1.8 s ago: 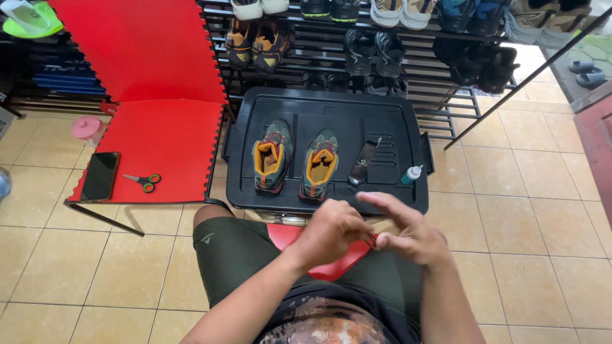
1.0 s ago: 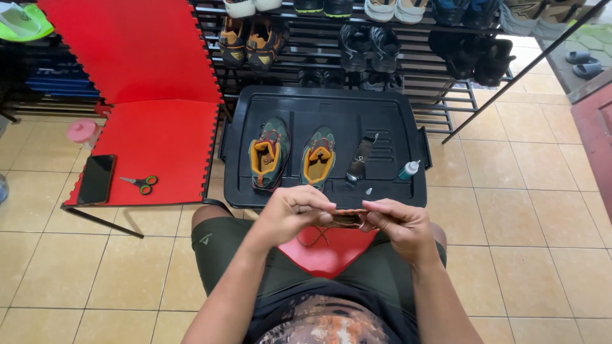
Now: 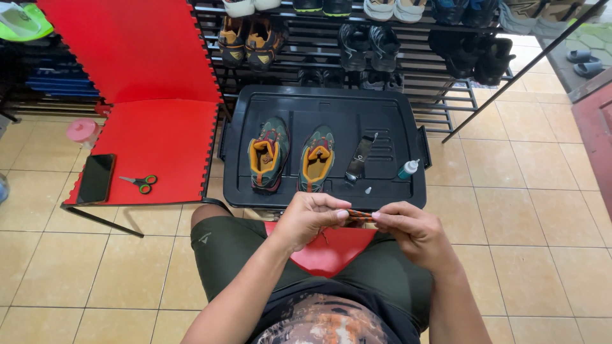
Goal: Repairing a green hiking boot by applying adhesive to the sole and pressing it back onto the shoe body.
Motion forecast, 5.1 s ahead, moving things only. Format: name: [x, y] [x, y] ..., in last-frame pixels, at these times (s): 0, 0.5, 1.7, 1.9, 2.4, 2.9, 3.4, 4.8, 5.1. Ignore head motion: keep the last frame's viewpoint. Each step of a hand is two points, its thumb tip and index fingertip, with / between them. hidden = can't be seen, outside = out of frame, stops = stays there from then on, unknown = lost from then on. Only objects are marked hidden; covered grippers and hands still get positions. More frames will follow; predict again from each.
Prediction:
orange shoelace: [358, 217] hidden [350, 250] [336, 258] [343, 212] [350, 221] [357, 230] [342, 209] [277, 175]
left hand: [348, 216]/[349, 204] [370, 245]/[373, 246] [363, 231]/[365, 234] [351, 238]/[341, 251] [338, 213]/[333, 225] [344, 224]/[339, 233] [347, 235]/[344, 234] [330, 213]/[339, 203] [272, 182]/[280, 174]
right hand: [384, 219]/[372, 217] [361, 253]/[338, 201] [353, 233]/[346, 233] [348, 237]/[342, 234] [353, 249]/[347, 238] [352, 223]/[350, 232] [355, 213]/[352, 219] [341, 221]/[346, 237] [390, 241]/[383, 242]

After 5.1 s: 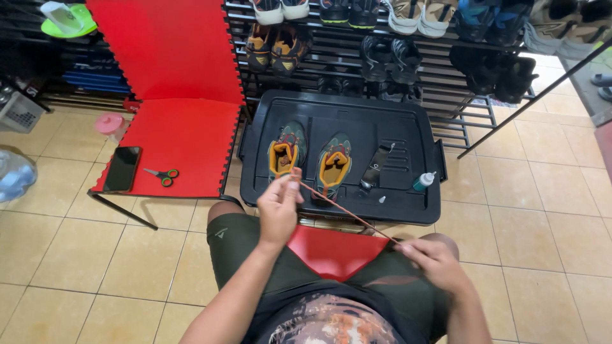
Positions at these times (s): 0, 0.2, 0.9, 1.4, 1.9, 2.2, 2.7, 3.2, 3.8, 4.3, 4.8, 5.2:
orange shoelace: [297, 177] [281, 172] [369, 243] [364, 243] [363, 229] [366, 232] [358, 221] [361, 230] [364, 234] [361, 247] [374, 264] [361, 236]
left hand: [294, 183]/[301, 176] [278, 177]/[283, 174] [361, 244]/[363, 254] [364, 242]/[351, 259] [362, 236]/[366, 230] [363, 228]/[373, 238] [351, 223]/[352, 223] [355, 233]/[352, 233] [354, 236]/[354, 235] [363, 249]/[361, 244] [365, 276]/[359, 262] [353, 241]/[360, 230]
right hand: [404, 249]/[396, 251] [449, 271]/[459, 288] [364, 252]/[364, 229] [367, 242]/[359, 234] [365, 228]/[359, 221] [371, 232]/[369, 224] [356, 245]/[351, 243] [353, 250]/[353, 254] [355, 254]/[357, 261] [361, 248]/[359, 251] [366, 248]/[361, 246] [366, 238]/[359, 227]

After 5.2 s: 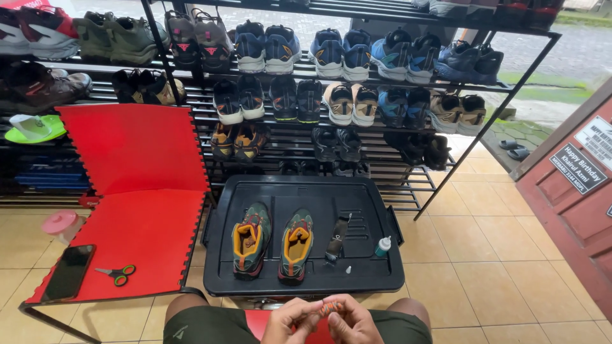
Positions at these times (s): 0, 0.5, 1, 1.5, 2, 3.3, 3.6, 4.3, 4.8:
orange shoelace: [326, 309] [326, 312] [322, 300] [336, 340] [330, 299] [316, 313] outside outside [344, 341]
left hand: [318, 316]/[324, 302] [318, 322]/[322, 303] [312, 308]/[310, 305] [323, 340]/[324, 332] [320, 320]/[315, 313] [304, 310]/[306, 309] outside outside/[322, 342] [325, 339]/[336, 334]
right hand: [331, 311]/[324, 300] [334, 308]/[329, 302] [328, 316]/[319, 309] [327, 326]/[326, 322] [326, 309]/[319, 304] [310, 342]/outside [325, 320]/[326, 325] [327, 319]/[329, 327] [328, 304]/[326, 310]

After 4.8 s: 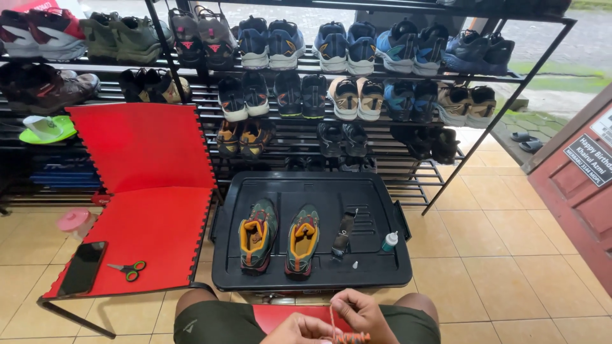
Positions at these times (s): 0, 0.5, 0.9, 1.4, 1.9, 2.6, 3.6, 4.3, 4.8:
orange shoelace: [350, 337] [328, 290] [333, 287] [338, 253] [337, 256] [324, 329] [333, 290] hidden hidden
green hiking boot with yellow lining: [257, 235] [257, 235] [257, 235] [257, 235] [257, 235] [257, 235] [257, 235] [257, 230] [285, 260]
green hiking boot with yellow lining: [302, 241] [302, 241] [302, 241] [302, 241] [302, 241] [302, 241] [302, 241] [300, 231] [313, 211]
left hand: [331, 335]/[342, 330] [320, 306]/[319, 291] [325, 304]/[325, 301] [328, 269]/[330, 265] [323, 270]/[327, 264] [327, 338]/[323, 334] [307, 284]/[299, 261] [260, 265]/[251, 247] [297, 301]/[284, 294]
right hand: [334, 300]/[332, 306] [325, 317]/[333, 323] [327, 302]/[342, 298] [342, 268]/[340, 258] [341, 272]/[335, 269] [329, 328]/[327, 327] [338, 300]/[338, 283] [291, 264]/[302, 261] [315, 242]/[316, 227]

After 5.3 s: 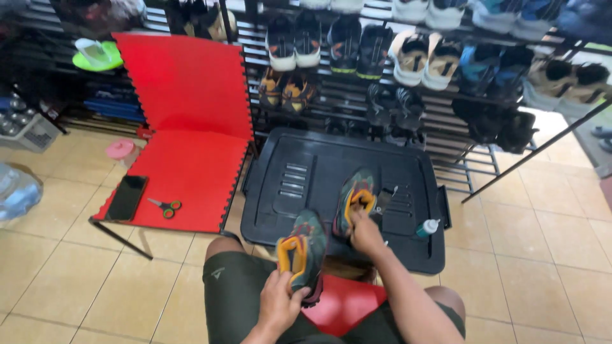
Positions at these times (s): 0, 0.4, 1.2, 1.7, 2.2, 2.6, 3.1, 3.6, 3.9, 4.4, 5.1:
green hiking boot with yellow lining: [303, 254] [306, 245] [396, 301] [371, 302] [359, 297] [368, 303] [382, 314] [376, 318] [378, 319] [375, 320] [413, 301]
green hiking boot with yellow lining: [357, 201] [345, 208] [358, 211] stops
left hand: [306, 290]/[292, 287] [310, 283]/[296, 279] [368, 257]/[346, 199] [367, 250]/[344, 207] [364, 249]/[334, 205] [373, 258]/[362, 223] [381, 259]/[373, 227] [380, 273]/[364, 216] [381, 279]/[370, 232] [379, 280]/[372, 233] [399, 271]/[401, 250]
right hand: [350, 228]/[347, 216] [340, 242]/[346, 226] [392, 321]/[374, 256] [374, 316]/[355, 263] [370, 301]/[361, 262] [390, 283]/[365, 262] [390, 259]/[390, 226] [406, 254]/[396, 228] [402, 265]/[391, 220] [394, 261]/[395, 226] [391, 241]/[413, 201]

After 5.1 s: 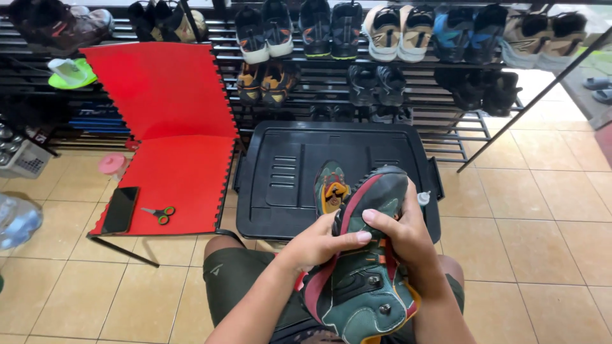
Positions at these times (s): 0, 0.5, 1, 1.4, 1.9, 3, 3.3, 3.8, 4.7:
green hiking boot with yellow lining: [363, 258] [370, 256] [371, 256] [372, 258] [373, 256] [387, 250] [388, 252] [390, 254] [384, 260]
left hand: [374, 239]/[376, 219] [350, 215]/[347, 191] [348, 214]/[351, 188] [346, 216]/[351, 196] [362, 232]/[365, 224] [365, 217]/[365, 194] [365, 219]/[367, 199] [365, 220]/[368, 199] [371, 228]/[375, 199]
right hand: [367, 212]/[386, 171] [368, 214]/[406, 161] [364, 217]/[407, 161] [368, 218]/[405, 163] [384, 208]/[411, 166] [375, 219]/[447, 156] [376, 220]/[447, 156] [377, 221]/[446, 156] [379, 224]/[419, 167]

